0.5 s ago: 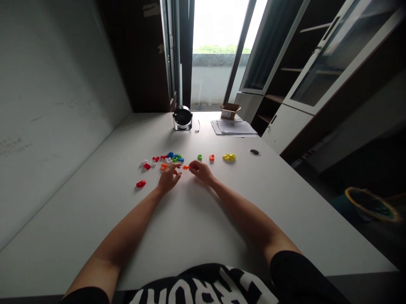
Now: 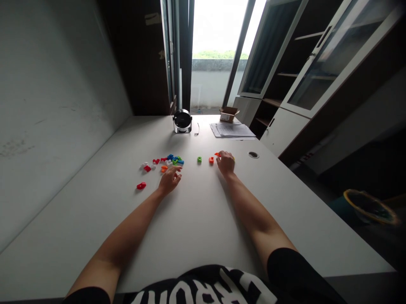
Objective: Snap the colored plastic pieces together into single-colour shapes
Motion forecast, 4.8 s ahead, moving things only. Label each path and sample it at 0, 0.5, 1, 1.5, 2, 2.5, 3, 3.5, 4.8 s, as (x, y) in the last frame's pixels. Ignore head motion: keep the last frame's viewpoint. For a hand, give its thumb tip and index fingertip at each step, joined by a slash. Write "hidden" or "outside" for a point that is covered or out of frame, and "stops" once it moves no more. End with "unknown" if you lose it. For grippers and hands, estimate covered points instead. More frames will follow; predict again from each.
orange plastic piece: (164, 169) (164, 169) (164, 169) (164, 169) (164, 169) (164, 169) (165, 169) (166, 170) (180, 170)
left hand: (180, 175)/(183, 169) (180, 176)/(183, 171) (181, 176)/(184, 172) (181, 177)/(184, 173) (181, 177)/(184, 174) (181, 177)/(184, 175) (173, 172)/(175, 170) (166, 171)/(165, 166) (178, 173)/(180, 168)
right hand: (219, 157)/(218, 156) (217, 160)/(215, 159) (211, 161)/(212, 154) (211, 161)/(210, 156) (212, 162)/(211, 156) (212, 162)/(211, 156) (213, 162)/(211, 156) (214, 160)/(213, 156) (185, 169)/(185, 170)

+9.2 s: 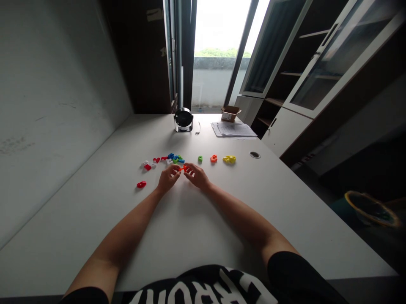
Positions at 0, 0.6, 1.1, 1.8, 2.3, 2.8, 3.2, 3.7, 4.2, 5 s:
orange plastic piece: (184, 168) (184, 169) (184, 170) (193, 163) (216, 156) stops
right hand: (185, 173)/(183, 165) (186, 174)/(184, 170) (186, 174)/(184, 169) (194, 167)/(194, 162) (214, 158)/(217, 155) (214, 159)/(217, 156) (216, 159)/(217, 156) (219, 159)/(216, 157) (217, 158)/(215, 157) (219, 160)/(220, 157)

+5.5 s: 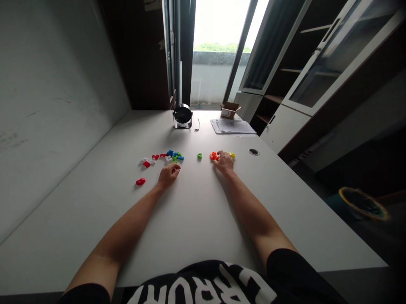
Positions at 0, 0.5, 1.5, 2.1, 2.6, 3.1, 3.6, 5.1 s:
green plastic piece: (175, 162) (175, 162) (175, 162) (174, 164) (179, 169) (182, 169) stops
left hand: (179, 169)/(181, 169) (179, 170)/(181, 170) (179, 170)/(181, 170) (173, 169)/(175, 163) (177, 172)/(179, 168) (178, 171)/(181, 169) stops
right hand: (215, 160)/(218, 155) (215, 159)/(217, 157) (215, 158)/(217, 154) (217, 155)/(214, 154) (189, 170)/(187, 168) (185, 170)/(186, 172) (187, 171)/(188, 171) (187, 172)/(186, 169)

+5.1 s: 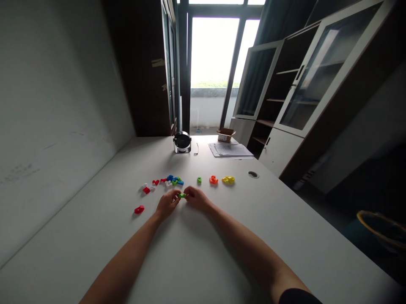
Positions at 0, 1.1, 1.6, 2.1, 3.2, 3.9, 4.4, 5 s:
green plastic piece: (182, 195) (181, 198) (181, 196) (182, 196) (181, 196) (182, 194) (203, 178) (201, 182)
right hand: (186, 198)/(185, 195) (186, 200)/(184, 198) (186, 199)/(183, 198) (185, 197)/(184, 195) (185, 196)/(184, 196) (185, 196)/(186, 196) (206, 180)/(205, 180) (203, 183)/(201, 181)

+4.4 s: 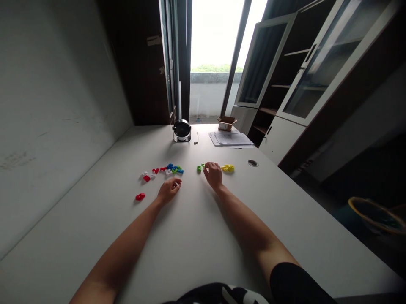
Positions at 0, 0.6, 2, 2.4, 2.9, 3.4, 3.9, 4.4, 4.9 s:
right hand: (206, 168)/(205, 167) (203, 171)/(202, 169) (199, 172)/(195, 165) (205, 171)/(199, 166) (206, 172)/(200, 166) (203, 171)/(200, 167) stops

